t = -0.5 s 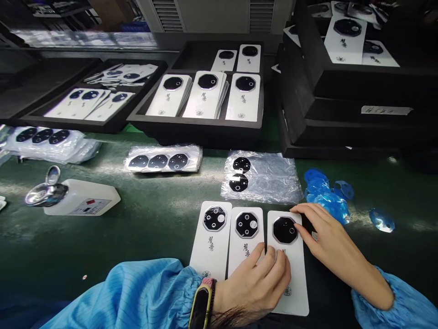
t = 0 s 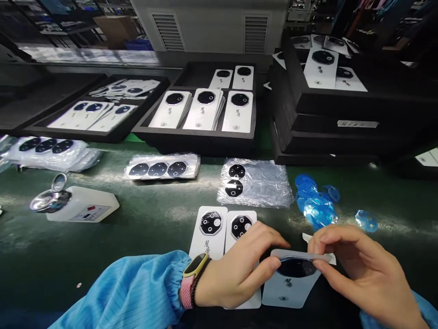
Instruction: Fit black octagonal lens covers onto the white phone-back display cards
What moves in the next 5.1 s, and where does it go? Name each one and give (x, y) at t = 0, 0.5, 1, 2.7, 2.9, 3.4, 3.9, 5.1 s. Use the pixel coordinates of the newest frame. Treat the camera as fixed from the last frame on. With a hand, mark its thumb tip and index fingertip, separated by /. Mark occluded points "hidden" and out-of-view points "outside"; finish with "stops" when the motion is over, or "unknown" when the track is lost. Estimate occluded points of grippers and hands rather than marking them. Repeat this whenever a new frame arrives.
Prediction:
black octagonal lens cover: (296, 267) (302, 281) (321, 297) (311, 300) (313, 304) (308, 300) (305, 282) (301, 271)
white phone-back display card: (291, 280) (291, 295) (302, 297) (289, 317) (290, 320) outside (291, 326) (284, 301)
left hand: (282, 256)/(289, 249) (290, 274)/(302, 282) (306, 290)/(314, 296) unknown
right hand: (311, 253)/(315, 245) (316, 266)/(302, 270) (352, 282)/(326, 283) (325, 279)/(312, 274) (329, 266)/(314, 268) (310, 272)/(299, 256) (308, 249)/(294, 237) (314, 256)/(293, 227)

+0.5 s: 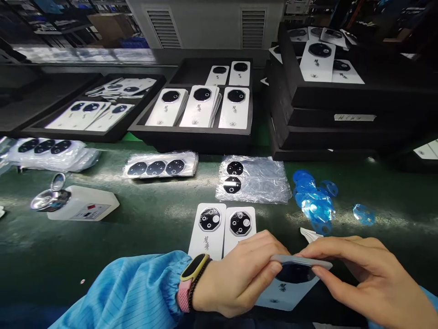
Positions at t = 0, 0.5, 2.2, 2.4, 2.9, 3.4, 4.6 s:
black octagonal lens cover: (296, 272) (310, 285) (300, 288) (301, 291) (297, 288) (295, 271) (292, 261)
white phone-back display card: (286, 286) (294, 287) (281, 306) (282, 309) (282, 318) (283, 314) (278, 291)
left hand: (283, 266)/(297, 273) (294, 278)/(305, 285) unknown
right hand: (310, 258)/(296, 262) (341, 270)/(316, 272) (314, 267)/(303, 264) (316, 255)/(305, 258) (300, 261)/(292, 247) (298, 239)/(287, 229) (304, 247)/(287, 221)

